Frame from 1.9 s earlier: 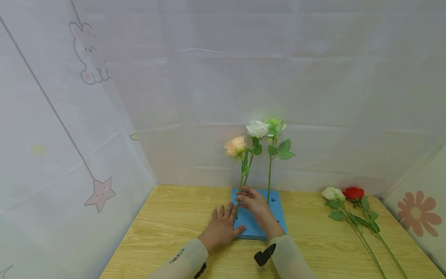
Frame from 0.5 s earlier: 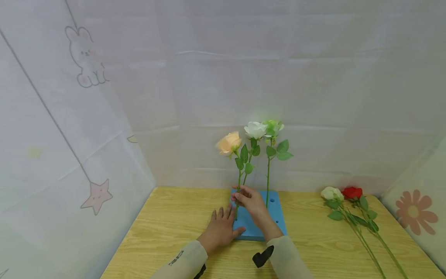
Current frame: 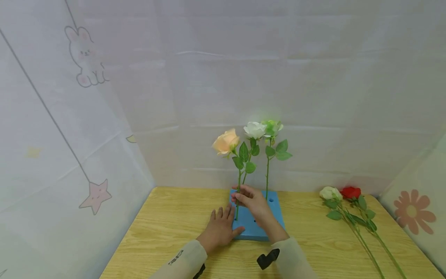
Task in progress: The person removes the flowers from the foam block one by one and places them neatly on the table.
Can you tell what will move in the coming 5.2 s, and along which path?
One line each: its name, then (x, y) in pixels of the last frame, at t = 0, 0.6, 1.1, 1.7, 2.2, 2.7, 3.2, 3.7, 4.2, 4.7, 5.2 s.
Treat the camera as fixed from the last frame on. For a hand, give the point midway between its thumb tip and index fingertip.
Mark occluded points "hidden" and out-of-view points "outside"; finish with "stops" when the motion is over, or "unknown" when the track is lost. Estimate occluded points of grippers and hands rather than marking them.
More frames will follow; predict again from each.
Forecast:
peach artificial rose: (240, 165) (245, 166) (252, 168) (259, 170) (266, 172) (275, 174) (286, 178) (295, 182) (303, 185) (312, 189) (321, 192)
right hand: (228, 191) (233, 194) (241, 196) (248, 198) (255, 201) (265, 204) (276, 209) (285, 212) (293, 216) (302, 219) (312, 221)

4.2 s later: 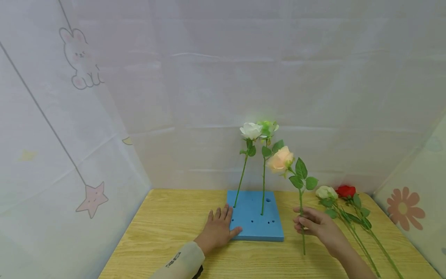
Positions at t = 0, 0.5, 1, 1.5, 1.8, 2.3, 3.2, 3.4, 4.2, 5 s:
peach artificial rose: (299, 184) (306, 187) (313, 190) (317, 192) (318, 199) (325, 206) (326, 211) (325, 213) (325, 215) (324, 210)
right hand: (290, 215) (299, 218) (308, 220) (317, 221) (318, 222) (322, 224) (320, 226) (320, 228) (325, 231) (326, 231)

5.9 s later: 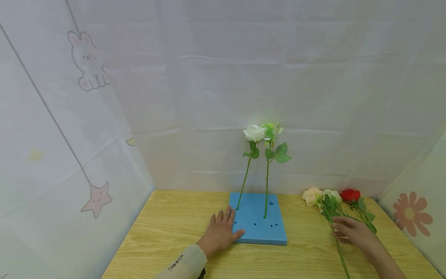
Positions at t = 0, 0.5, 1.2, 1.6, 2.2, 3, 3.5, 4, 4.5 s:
right hand: (327, 221) (316, 217) (305, 212) (299, 209) (290, 203) (282, 197) (278, 193) (273, 191) (271, 190)

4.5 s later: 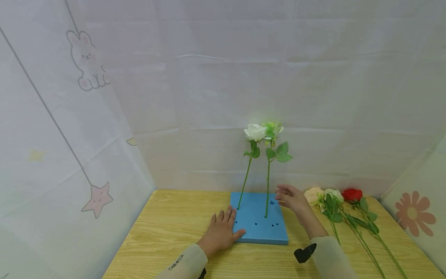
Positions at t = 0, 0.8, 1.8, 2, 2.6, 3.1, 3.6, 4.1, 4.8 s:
light green artificial rose: (270, 159) (270, 159) (270, 159) (270, 159) (270, 159) (270, 159) (272, 156) (277, 154) (282, 157)
right hand: (271, 190) (267, 188) (261, 186) (259, 187) (259, 187) (259, 188) (261, 184) (265, 182) (270, 187)

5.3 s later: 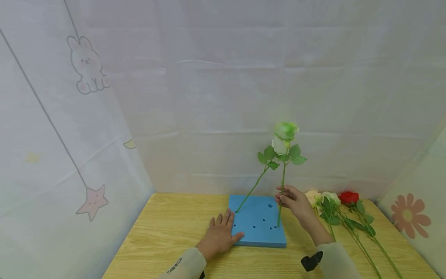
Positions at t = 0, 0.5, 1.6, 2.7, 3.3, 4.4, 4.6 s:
light green artificial rose: (285, 161) (292, 163) (312, 175) (323, 201) (322, 211) (318, 220) (316, 222)
right hand: (273, 192) (279, 193) (300, 204) (318, 232) (316, 242) (316, 252) (315, 254)

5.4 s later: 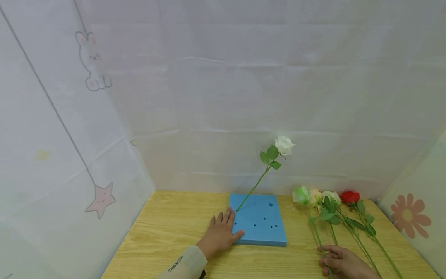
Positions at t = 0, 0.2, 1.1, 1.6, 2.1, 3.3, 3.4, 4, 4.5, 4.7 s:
right hand: (313, 255) (314, 256) (314, 253) (313, 252) (314, 247) (309, 231) (308, 229) (303, 222) (295, 216) (292, 214)

